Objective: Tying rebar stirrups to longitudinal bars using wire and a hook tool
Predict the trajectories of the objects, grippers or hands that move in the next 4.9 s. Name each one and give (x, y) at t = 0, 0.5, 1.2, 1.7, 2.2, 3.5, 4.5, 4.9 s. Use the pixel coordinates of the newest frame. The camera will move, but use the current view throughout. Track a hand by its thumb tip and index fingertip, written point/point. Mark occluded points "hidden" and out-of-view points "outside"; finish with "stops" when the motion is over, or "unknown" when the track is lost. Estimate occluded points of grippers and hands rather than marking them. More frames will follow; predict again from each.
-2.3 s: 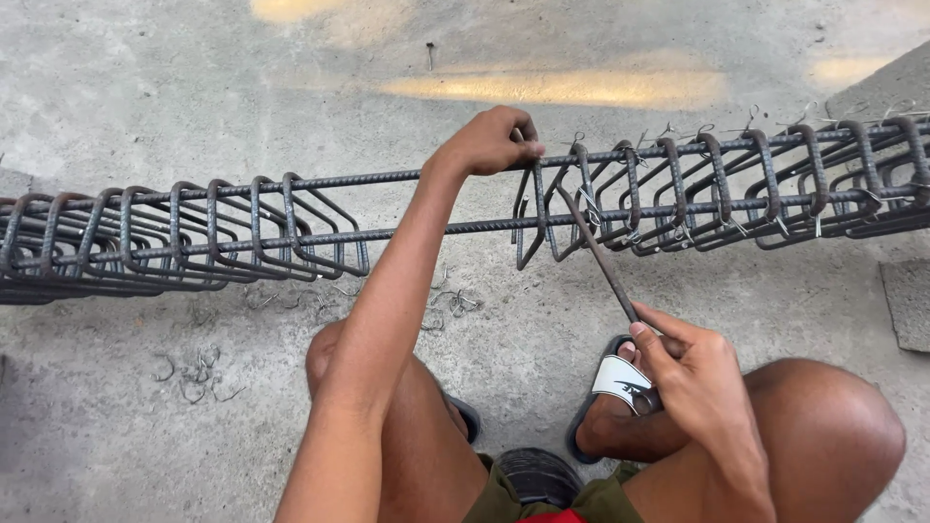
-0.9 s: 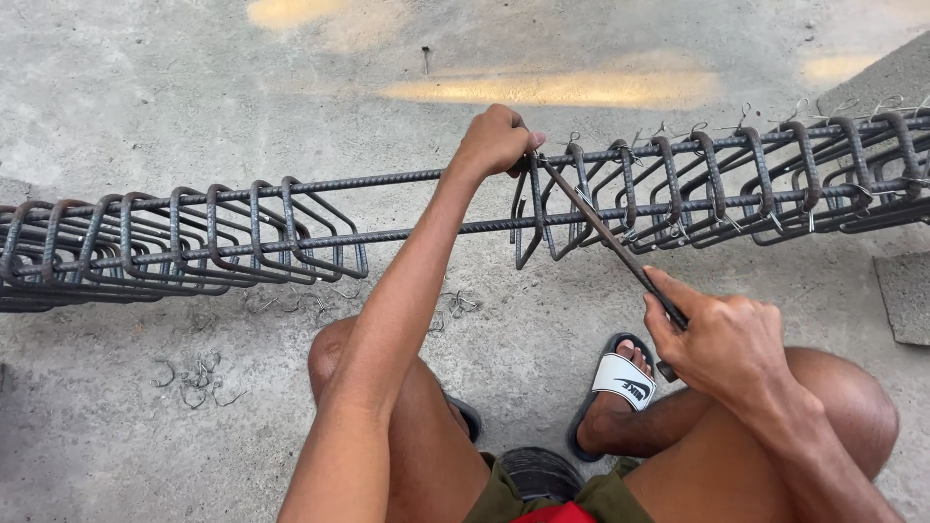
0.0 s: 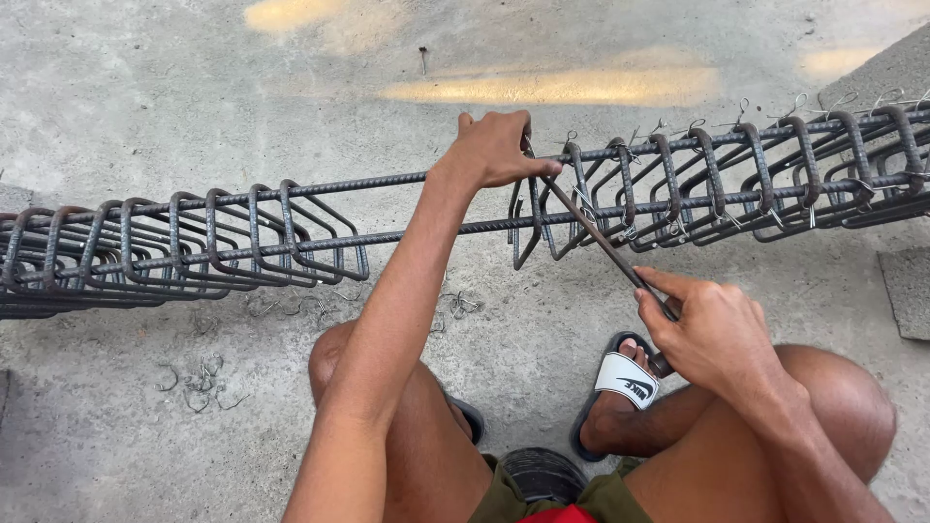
steel rebar tying hook: (609, 250) (610, 251) (642, 223) (659, 209) (600, 250) (562, 230) (543, 238) (591, 207)
short tie wire: (529, 151) (531, 142) (510, 145) stops
left hand: (567, 168)/(525, 147) (565, 160)/(528, 151) (548, 121)/(509, 104) (472, 345)/(455, 327) (432, 345)/(428, 331) (432, 340)/(420, 323) (424, 335)/(423, 338) (447, 325)/(438, 312)
right hand: (647, 303)/(648, 283) (650, 306)/(647, 288) (673, 285)/(673, 256) (682, 287)/(691, 256) (612, 314)/(616, 293) (568, 286)/(565, 278) (559, 302)/(555, 292) (595, 269)/(596, 258)

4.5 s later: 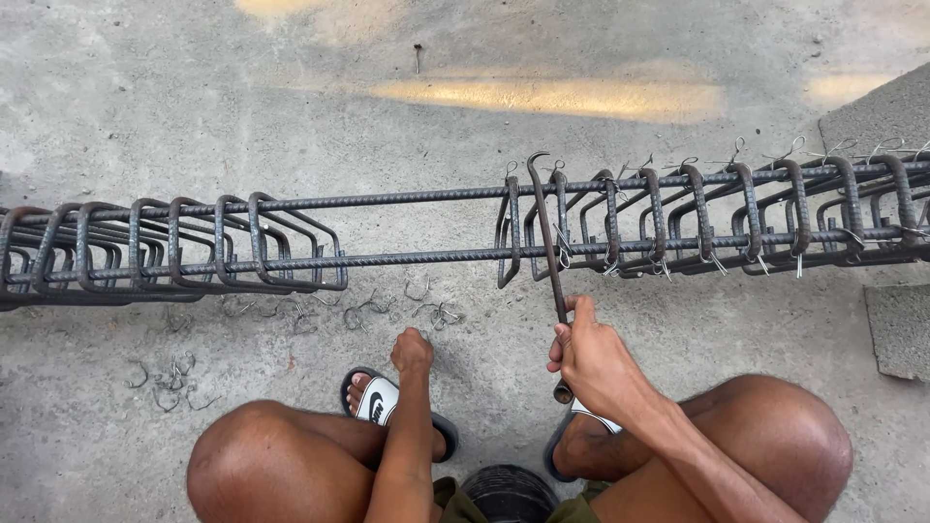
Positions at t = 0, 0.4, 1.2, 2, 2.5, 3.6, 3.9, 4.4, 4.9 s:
steel rebar tying hook: (551, 261) (605, 233) (662, 216) (637, 218) (681, 196) (690, 173) (694, 172) stops
bent looped tie wire: hidden hidden (492, 213) (504, 156) (524, 148) (479, 94) (537, 116) (625, 176) (630, 177)
left hand: (418, 340)/(417, 343) (442, 332)/(433, 319) (493, 234)/(502, 224) (486, 189)/(491, 178) (521, 166)/(524, 154) (488, 105)/(489, 123) (523, 87)/(513, 137) (621, 150)/(632, 186) (628, 147)/(617, 190)
right hand: (564, 329)/(560, 317) (604, 297)/(605, 284) (653, 283)/(675, 271) (643, 285)/(655, 268) (687, 243)/(707, 243) (672, 206)/(682, 200) (690, 209)/(697, 197) (618, 189)/(622, 161) (608, 197)/(611, 183)

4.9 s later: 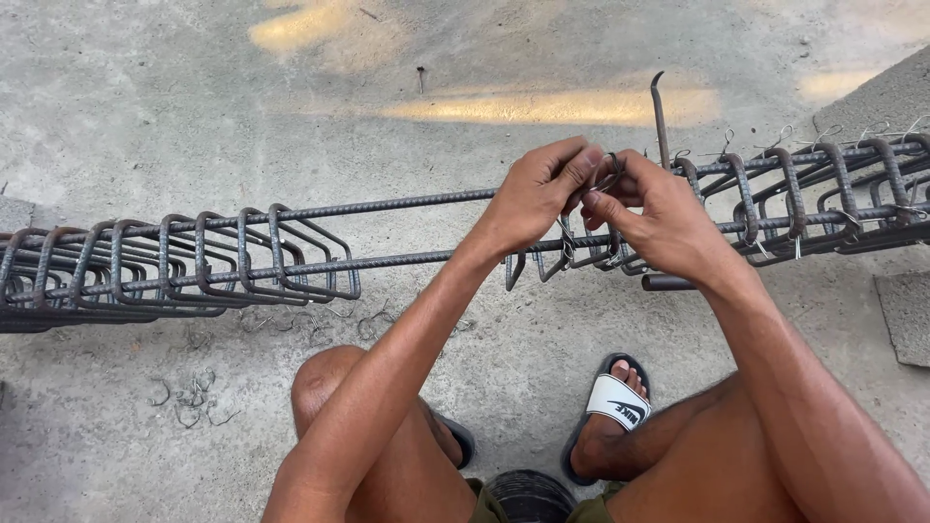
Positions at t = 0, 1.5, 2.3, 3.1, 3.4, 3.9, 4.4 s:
steel rebar tying hook: (666, 166) (657, 201) (605, 219) (571, 229) (558, 249) (506, 266) (511, 252)
bent looped tie wire: (603, 177) hidden hidden hidden hidden (456, 115) (469, 124)
rectangular rebar stirrup: (514, 266) (514, 231) (514, 236) (515, 236) (513, 237) (517, 225) (517, 225)
left hand: (597, 149)/(591, 190) (513, 278)/(499, 201) (511, 278)/(504, 197) (512, 275)/(504, 193) (511, 278)/(502, 195) (456, 156)/(436, 134) (455, 169)/(449, 143)
right hand: (585, 198)/(589, 185) (673, 262)/(668, 222) (620, 291)/(618, 246) (582, 302)/(580, 254) (573, 319)/(566, 272) (516, 331)/(518, 282) (518, 322)/(517, 278)

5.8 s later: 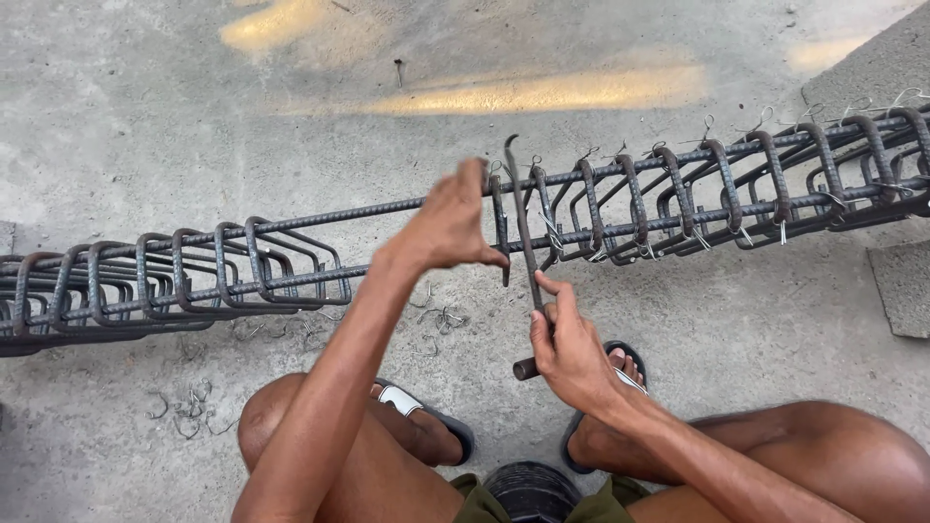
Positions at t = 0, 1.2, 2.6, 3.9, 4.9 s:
steel rebar tying hook: (527, 250) (497, 252) (613, 182) (597, 154) (597, 154)
bent looped tie wire: hidden (440, 144) (476, 156) (519, 192) (560, 185)
rectangular rebar stirrup: (501, 230) (472, 230) stops
left hand: (501, 264)/(483, 182) (424, 205)/(420, 165) (468, 186)/(457, 175) (537, 236)/(513, 213) (541, 174)/(540, 220)
right hand: (538, 321)/(535, 279) (513, 320)/(511, 277) (619, 238)/(620, 202) (548, 231)/(561, 193) (551, 215)/(543, 201)

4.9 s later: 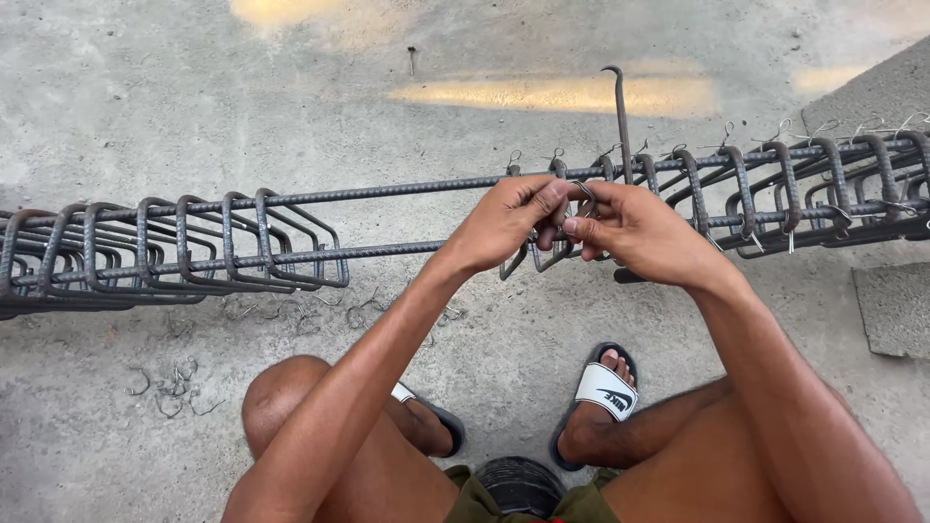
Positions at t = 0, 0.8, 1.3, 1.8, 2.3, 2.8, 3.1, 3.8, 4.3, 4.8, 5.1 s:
bent looped tie wire: (580, 193) (577, 176) (576, 202) (590, 163) (571, 196) (573, 223) (570, 229) (570, 204) (567, 207) (568, 199) (567, 200)
left hand: (564, 182)/(558, 227) (564, 164)/(558, 211) (559, 193)/(551, 231) (585, 202)/(581, 204) (556, 170)/(553, 213) (564, 209)/(552, 241) (565, 210)/(552, 238) (545, 162)/(539, 200) (556, 185)/(538, 209) (557, 172)/(544, 196) (559, 176)/(546, 204)
right hand: (568, 223)/(558, 208) (564, 200)/(561, 200) (618, 175)/(602, 178) (585, 175)/(565, 187) (587, 200)/(566, 234) (582, 221)/(590, 279) (582, 226)/(595, 281) (592, 204)/(580, 257) (583, 217)/(575, 261) (578, 211)/(562, 239) (584, 219)/(560, 224)

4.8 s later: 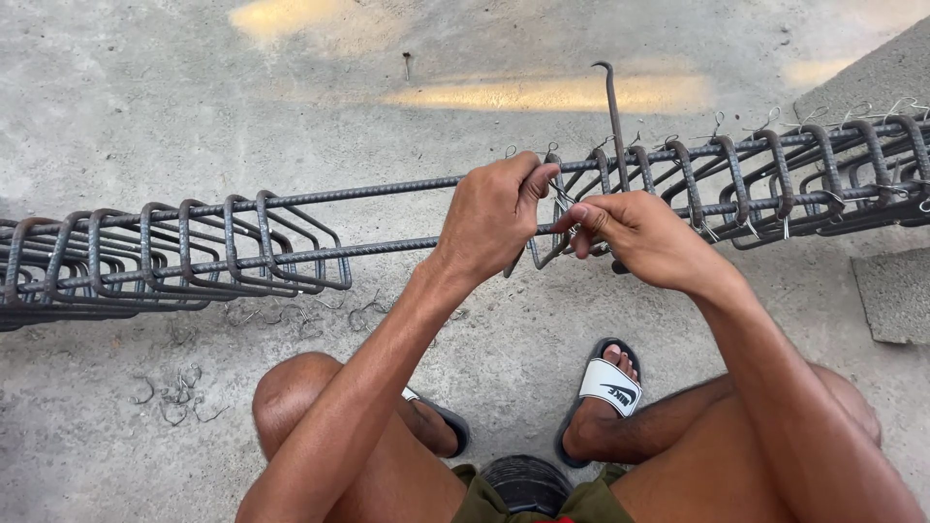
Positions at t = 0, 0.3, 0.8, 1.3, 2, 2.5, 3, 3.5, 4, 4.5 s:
bent looped tie wire: (562, 196) (562, 197) (576, 221) (583, 287) (595, 247) (571, 206) (566, 188) (588, 212) (573, 210) (568, 202)
left hand: (551, 170)/(539, 194) (553, 173)/(541, 202) (549, 196)/(553, 239) (576, 288)/(544, 315) (578, 240)/(575, 236) (577, 185)/(577, 202) (586, 172)/(583, 211) (593, 188)/(589, 229) (543, 143)/(564, 175) (520, 132)/(552, 166)
right hand: (573, 207)/(558, 237) (579, 215)/(556, 221) (599, 215)/(603, 224) (647, 275)/(613, 272) (633, 272)/(624, 271) (606, 248)/(586, 257) (570, 217)/(571, 274) (580, 229)/(600, 290) (598, 243)/(569, 263) (592, 249)/(574, 265)

